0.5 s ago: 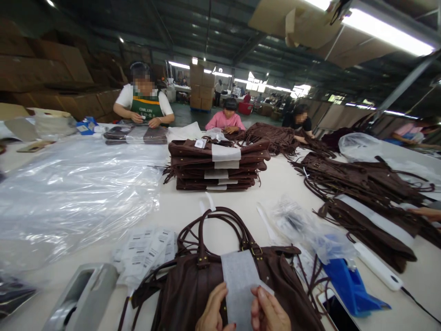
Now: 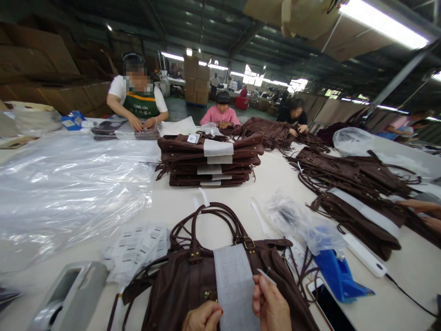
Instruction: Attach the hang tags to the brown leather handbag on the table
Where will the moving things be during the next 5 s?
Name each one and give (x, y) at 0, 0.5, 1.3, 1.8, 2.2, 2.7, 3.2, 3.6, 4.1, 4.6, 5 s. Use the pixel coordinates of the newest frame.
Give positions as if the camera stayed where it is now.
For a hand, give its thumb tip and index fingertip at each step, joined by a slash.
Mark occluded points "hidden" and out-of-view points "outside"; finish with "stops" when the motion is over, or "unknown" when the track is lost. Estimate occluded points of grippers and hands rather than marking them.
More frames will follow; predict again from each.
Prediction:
brown leather handbag: (224, 290) (224, 290) (223, 294) (224, 297) (222, 308) stops
grey rectangular hang tag: (266, 277) (250, 284) (247, 293) (234, 287) (215, 292) (213, 290) (217, 278) (217, 281) (208, 280) (203, 269) (202, 263)
right hand: (262, 275)/(254, 276) (216, 311)/(208, 301) (210, 264)/(206, 268) (200, 256)/(196, 259) (216, 275)/(215, 261) (215, 300)/(209, 281) (219, 277)/(216, 279) (208, 285)/(202, 275) (204, 294)/(201, 289) (203, 276)/(202, 271) (203, 275)/(205, 266)

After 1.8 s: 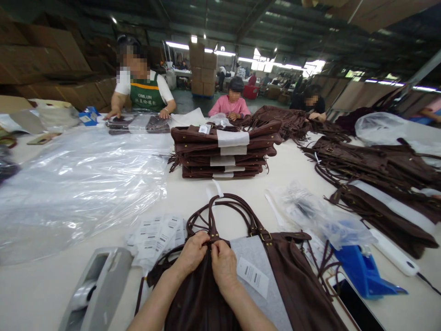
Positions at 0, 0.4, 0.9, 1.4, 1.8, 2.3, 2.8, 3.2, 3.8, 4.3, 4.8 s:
brown leather handbag: (245, 287) (244, 297) stops
grey rectangular hang tag: (253, 277) (235, 281) (232, 279) (236, 268) (236, 271) (226, 269) (221, 258) (220, 253) stops
left hand: (204, 247)/(212, 246) (203, 246)/(207, 249) (200, 246)/(204, 251) (197, 249)/(199, 252) (202, 254)/(202, 260) (207, 255)/(209, 259) (217, 277)/(222, 268) (219, 262)/(223, 266) (218, 260)/(221, 263) (218, 259)/(222, 263) (216, 260)/(219, 268)
right hand: (218, 246)/(213, 248) (235, 265)/(233, 252) (234, 288)/(228, 270) (239, 267)/(235, 269) (228, 274)/(220, 264) (224, 282)/(220, 277) (222, 265)/(221, 260) (222, 264)/(223, 255) (223, 260)/(221, 258) (224, 255)/(221, 258) (221, 257)/(219, 259)

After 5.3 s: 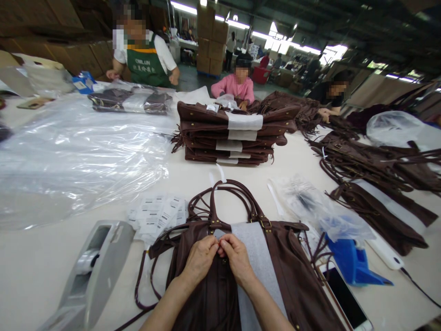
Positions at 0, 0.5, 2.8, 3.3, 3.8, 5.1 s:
grey rectangular hang tag: (219, 235) (219, 235) hidden hidden (197, 273) (197, 273)
white hang tag with red cross and string: hidden hidden (317, 232) (321, 243) (358, 283) (319, 310)
right hand: (222, 241)/(220, 244) (221, 242)/(219, 247) (321, 249)/(315, 244) (318, 248)/(317, 245) (354, 288)/(323, 258) (313, 319)/(292, 301)

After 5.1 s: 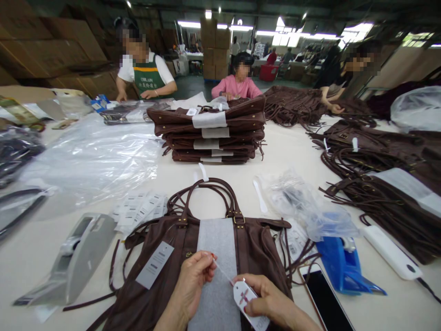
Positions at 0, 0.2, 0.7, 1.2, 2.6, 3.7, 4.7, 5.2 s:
white hang tag with red cross and string: (250, 305) (248, 308) (248, 313) (249, 313) (247, 329) outside outside outside
left hand: (213, 255)/(214, 260) (210, 258)/(210, 262) (213, 268)/(208, 270) (206, 277)/(208, 274) (191, 275)/(193, 278) (173, 264)/(172, 267) (160, 267)/(162, 266) (163, 270)/(163, 271)
right hand: (250, 317)/(234, 296) (249, 319)/(232, 297) (249, 321)/(237, 308) (248, 321)/(239, 306) outside/(231, 313) outside outside/(190, 319) (149, 288)/(158, 274)

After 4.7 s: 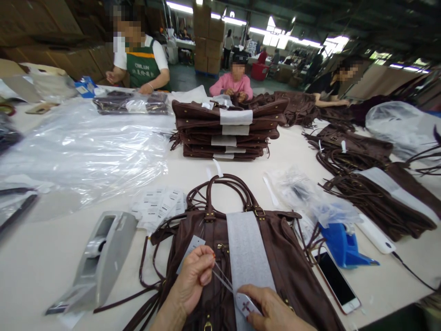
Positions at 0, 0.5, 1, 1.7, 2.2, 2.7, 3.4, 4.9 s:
white hang tag with red cross and string: (248, 309) (230, 309) (233, 290) (224, 262) (209, 252) (209, 251) (208, 252) (209, 243)
left hand: (214, 256)/(211, 255) (215, 258)/(212, 260) (207, 222)/(206, 216) (209, 213)/(209, 212) (205, 212)/(210, 214) (204, 215)/(206, 215) (204, 213)/(205, 213) (196, 210)/(197, 211)
right hand: (256, 321)/(241, 299) (210, 275)/(208, 263) (216, 248)/(214, 257) (215, 216)/(212, 220) (210, 213)/(208, 215) (210, 213)/(209, 215) (211, 214)/(209, 216) (207, 209)/(203, 210)

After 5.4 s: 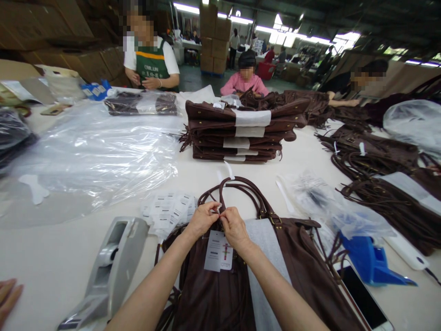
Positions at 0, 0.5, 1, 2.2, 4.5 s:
white hang tag with red cross and string: (227, 254) (226, 251) (223, 254) (216, 235) (212, 214)
left hand: (218, 216)/(222, 207) (218, 219)/(222, 219) (220, 219)/(218, 223) (222, 255)/(222, 255) unknown
right hand: (224, 217)/(219, 218) (229, 221)/(226, 219) (223, 247)/(228, 242) (219, 237)/(222, 236) unknown

